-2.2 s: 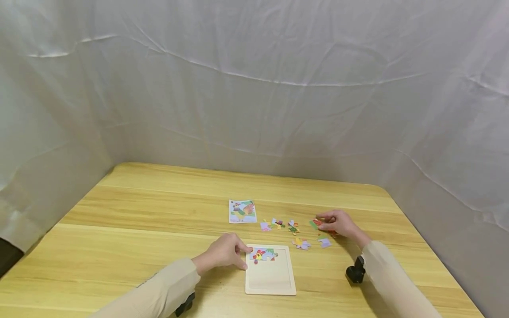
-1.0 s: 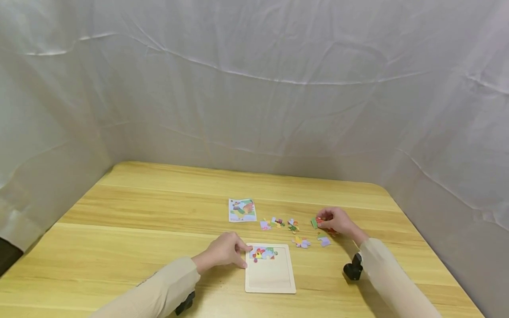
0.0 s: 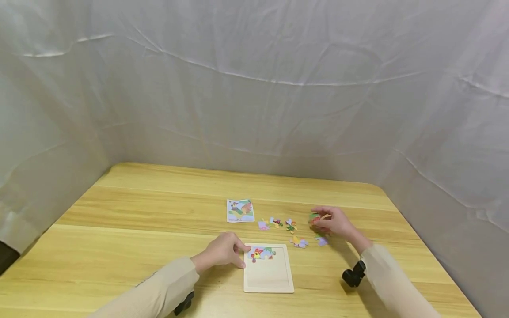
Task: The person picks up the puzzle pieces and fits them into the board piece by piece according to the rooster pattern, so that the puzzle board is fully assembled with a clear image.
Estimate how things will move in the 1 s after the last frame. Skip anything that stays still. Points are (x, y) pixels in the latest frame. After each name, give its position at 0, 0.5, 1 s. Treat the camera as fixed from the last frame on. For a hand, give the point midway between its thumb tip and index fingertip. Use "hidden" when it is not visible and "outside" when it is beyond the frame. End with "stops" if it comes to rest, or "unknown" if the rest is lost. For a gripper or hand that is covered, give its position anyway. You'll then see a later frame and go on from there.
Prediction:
green and red puzzle piece: (315, 219) (305, 225) hidden

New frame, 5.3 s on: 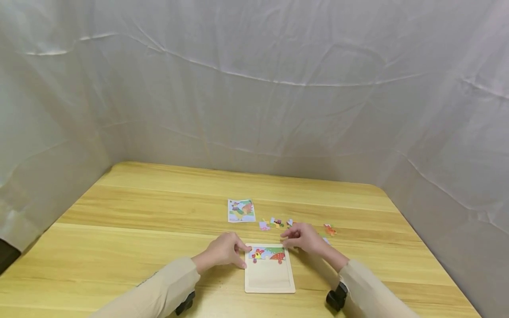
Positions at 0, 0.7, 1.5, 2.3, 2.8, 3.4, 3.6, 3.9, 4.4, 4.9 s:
purple and yellow rooster chest puzzle piece: (277, 222) (277, 222) (276, 222) (277, 223) (278, 224) (270, 243) (267, 249) (261, 257) (257, 264) (256, 265)
right hand: (283, 241) (282, 222) (280, 224) (280, 225) (282, 226) (274, 243) (270, 249) (266, 257) (261, 264) (261, 266)

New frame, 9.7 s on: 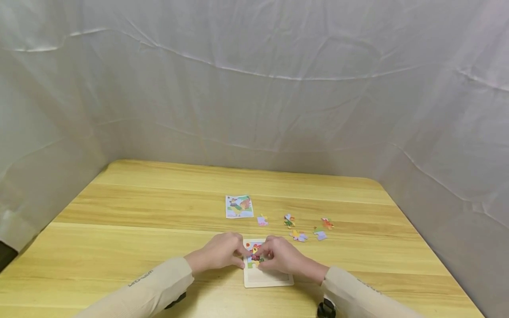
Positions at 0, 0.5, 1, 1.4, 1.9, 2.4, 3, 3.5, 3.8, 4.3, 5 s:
right hand: (259, 263) (259, 262) (257, 262) (252, 261) (252, 262) (259, 259) (259, 262) (259, 262) (259, 262) (259, 261) (281, 230)

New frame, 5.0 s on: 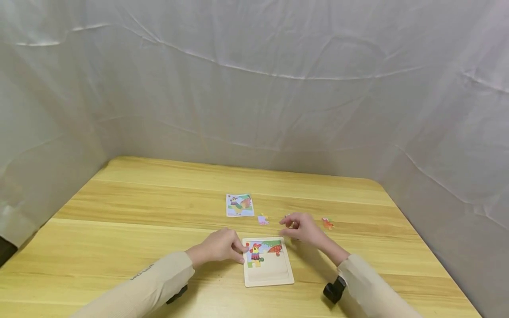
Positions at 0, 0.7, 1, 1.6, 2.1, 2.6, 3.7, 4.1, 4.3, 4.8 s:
dark green rooster wing puzzle piece: (290, 219) (290, 219) (289, 220) (290, 220) (290, 220) (290, 218) (282, 226) (279, 232) (278, 234) (273, 248)
right hand: (282, 229) (293, 218) (293, 219) (293, 220) (294, 220) (296, 218) (286, 220) (282, 225) (280, 228) (275, 242)

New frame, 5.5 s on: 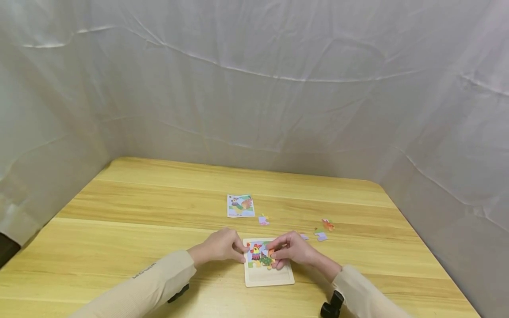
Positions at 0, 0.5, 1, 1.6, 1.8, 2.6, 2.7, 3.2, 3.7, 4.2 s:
right hand: (270, 253) (267, 255) (265, 259) (264, 262) (264, 263) (266, 260) (266, 260) (267, 260) (267, 267) (267, 268)

